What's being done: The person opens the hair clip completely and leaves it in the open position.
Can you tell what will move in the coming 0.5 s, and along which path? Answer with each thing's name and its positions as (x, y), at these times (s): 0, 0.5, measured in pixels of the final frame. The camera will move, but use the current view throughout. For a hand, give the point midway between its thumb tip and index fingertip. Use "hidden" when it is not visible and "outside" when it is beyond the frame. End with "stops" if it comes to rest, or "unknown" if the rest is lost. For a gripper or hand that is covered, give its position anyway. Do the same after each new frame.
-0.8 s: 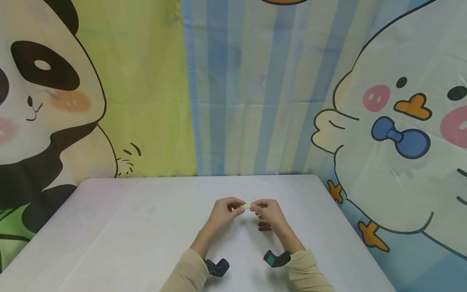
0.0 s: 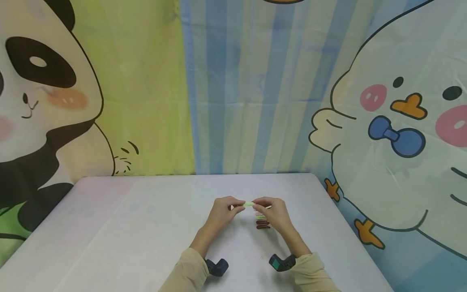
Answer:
light green hair clip: (249, 204) (258, 218)
left hand: (243, 206) (252, 219)
right hand: (251, 206) (261, 219)

